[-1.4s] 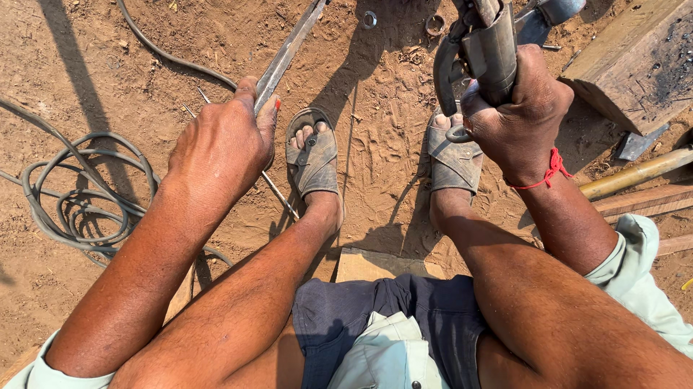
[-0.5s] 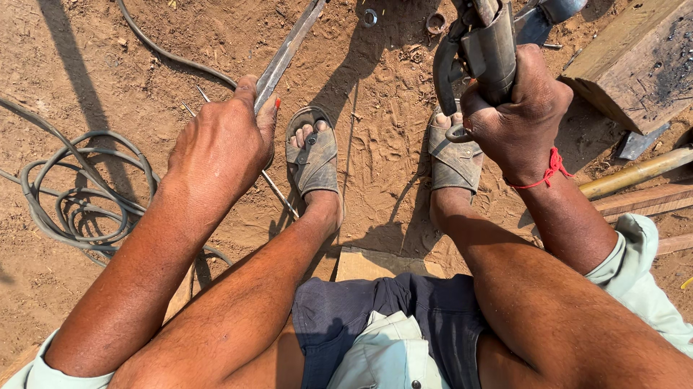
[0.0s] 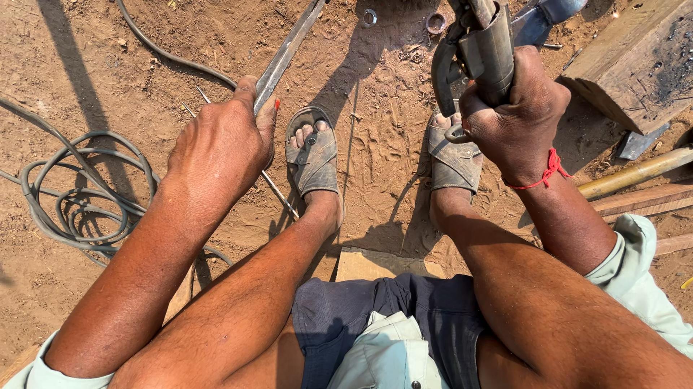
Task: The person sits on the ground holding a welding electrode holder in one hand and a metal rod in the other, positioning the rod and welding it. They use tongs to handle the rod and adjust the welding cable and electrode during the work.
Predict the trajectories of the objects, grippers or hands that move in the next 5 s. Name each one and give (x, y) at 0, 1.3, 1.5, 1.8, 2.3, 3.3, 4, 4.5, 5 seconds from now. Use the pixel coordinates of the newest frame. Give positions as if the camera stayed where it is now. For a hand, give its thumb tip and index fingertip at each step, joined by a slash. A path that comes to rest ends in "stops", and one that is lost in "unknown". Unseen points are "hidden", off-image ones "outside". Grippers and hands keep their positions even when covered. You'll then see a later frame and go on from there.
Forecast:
black welding electrode holder: (483, 54) (482, 37) (480, 37) (480, 38) (481, 41) (483, 44) stops
right hand: (477, 88)/(494, 78) (477, 61)/(492, 52) (479, 63)/(490, 50) (475, 59)/(488, 48) (478, 66)/(492, 53) (476, 69)/(491, 55) (477, 71)/(493, 60) (476, 69)/(492, 57) (477, 74)/(493, 64)

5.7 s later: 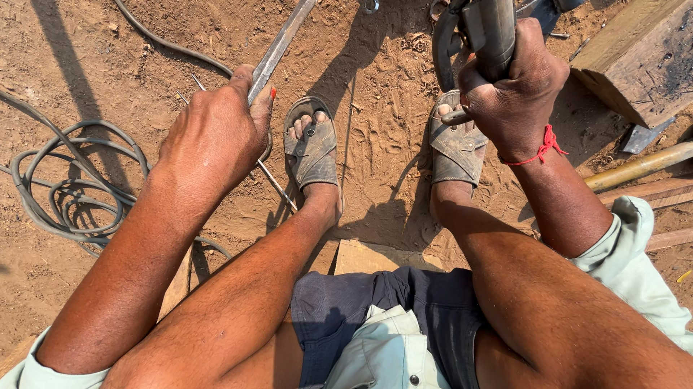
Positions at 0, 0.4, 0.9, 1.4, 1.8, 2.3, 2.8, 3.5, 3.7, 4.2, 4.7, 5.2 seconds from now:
long metal tongs: (277, 48) (277, 47) (277, 48) (278, 47) (278, 46) (330, 91) (328, 90) stops
black welding electrode holder: (486, 37) (485, 38) (485, 41) (484, 41) (486, 41) (545, 54) (530, 54) (521, 50) (520, 49) (521, 50) stops
left hand: (267, 98)/(246, 73) (265, 100)/(245, 74) (266, 97)/(245, 72) (265, 100)/(244, 72) (270, 96)/(254, 79) (306, 117)/(335, 134) (305, 117)/(336, 133) (302, 116)/(333, 133) (302, 115)/(333, 132) (301, 116)/(332, 133) stops
right hand: (481, 65)/(494, 53) (481, 66)/(496, 57) (475, 63)/(496, 56) (475, 65)/(493, 57) (482, 63)/(501, 59) (522, 80)/(536, 65) (511, 76)/(529, 67) (500, 68)/(523, 64) (501, 74)/(526, 70) (501, 75)/(522, 74) stops

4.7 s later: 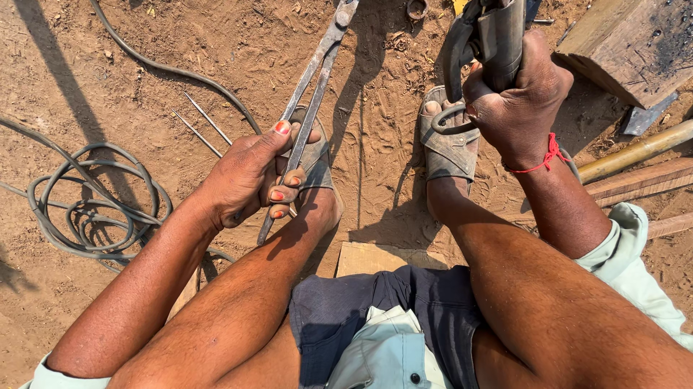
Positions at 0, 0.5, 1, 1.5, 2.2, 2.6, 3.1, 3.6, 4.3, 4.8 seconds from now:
long metal tongs: (305, 97) (304, 97) (292, 93) (268, 74) (279, 70) (274, 79) (275, 73) (279, 69) (283, 64) (281, 62)
black welding electrode holder: (497, 44) (496, 47) (529, 51) (545, 51) (565, 55) (564, 56) (491, 40) (475, 41) (467, 39) (462, 37)
left hand: (281, 126)/(316, 140) (280, 127)/(314, 142) (281, 172)/(266, 129) (237, 141)/(205, 80) (264, 136)/(246, 115) (261, 155)/(247, 116) (279, 128)/(245, 67) (285, 119)/(245, 73) stops
right hand: (483, 72)/(500, 68) (484, 73)/(502, 71) (506, 74)/(523, 65) (514, 73)/(533, 62) (530, 70)/(549, 66) (526, 66)/(545, 57) (481, 54)/(492, 29) (468, 51)/(476, 32) (460, 49)/(465, 22) (458, 51)/(466, 34)

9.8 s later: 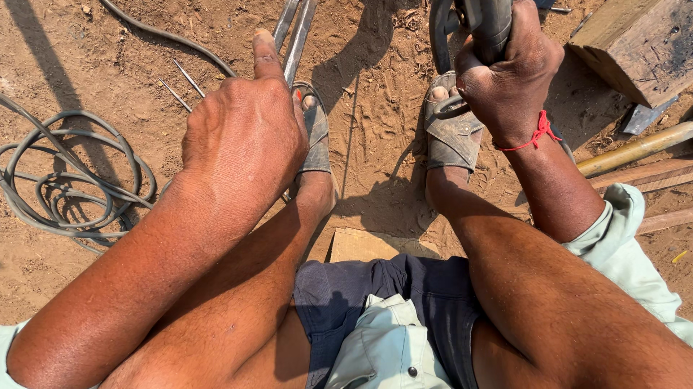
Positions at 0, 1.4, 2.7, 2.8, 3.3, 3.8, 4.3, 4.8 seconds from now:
black welding electrode holder: (484, 27) (483, 29) (483, 32) (483, 32) (482, 34) (500, 28) (492, 19) (488, 17)
left hand: (286, 99)/(248, 35) (292, 101)/(249, 37) (288, 101)/(249, 35) (289, 101)/(250, 35) (287, 102)/(248, 35) (285, 115)/(246, 50) stops
right hand: (479, 42)/(487, 10) (478, 50)/(486, 31) (477, 49)/(488, 38) (478, 49)/(488, 38) (478, 52)/(490, 42) (491, 39)/(502, 21) (486, 20)/(499, 30) (482, 17)/(496, 32)

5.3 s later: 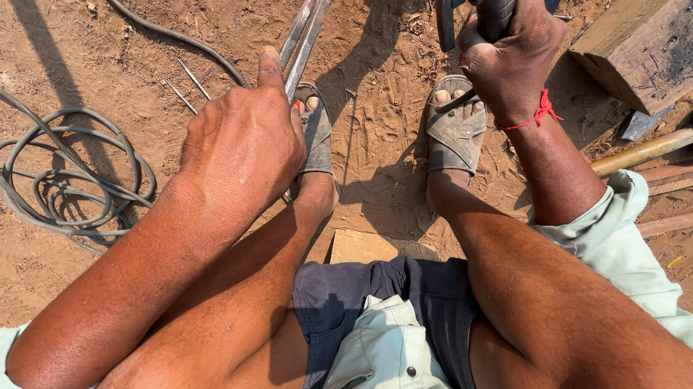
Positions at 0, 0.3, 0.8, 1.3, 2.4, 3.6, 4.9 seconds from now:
black welding electrode holder: (489, 18) (488, 21) (487, 23) (489, 26) (487, 27) (486, 31) (488, 33)
right hand: (484, 27)/(490, 25) (483, 27)/(487, 22) (482, 33)/(489, 22) (482, 34)/(490, 22) (479, 37)/(488, 20) (476, 40)/(487, 17) (478, 43)/(488, 19)

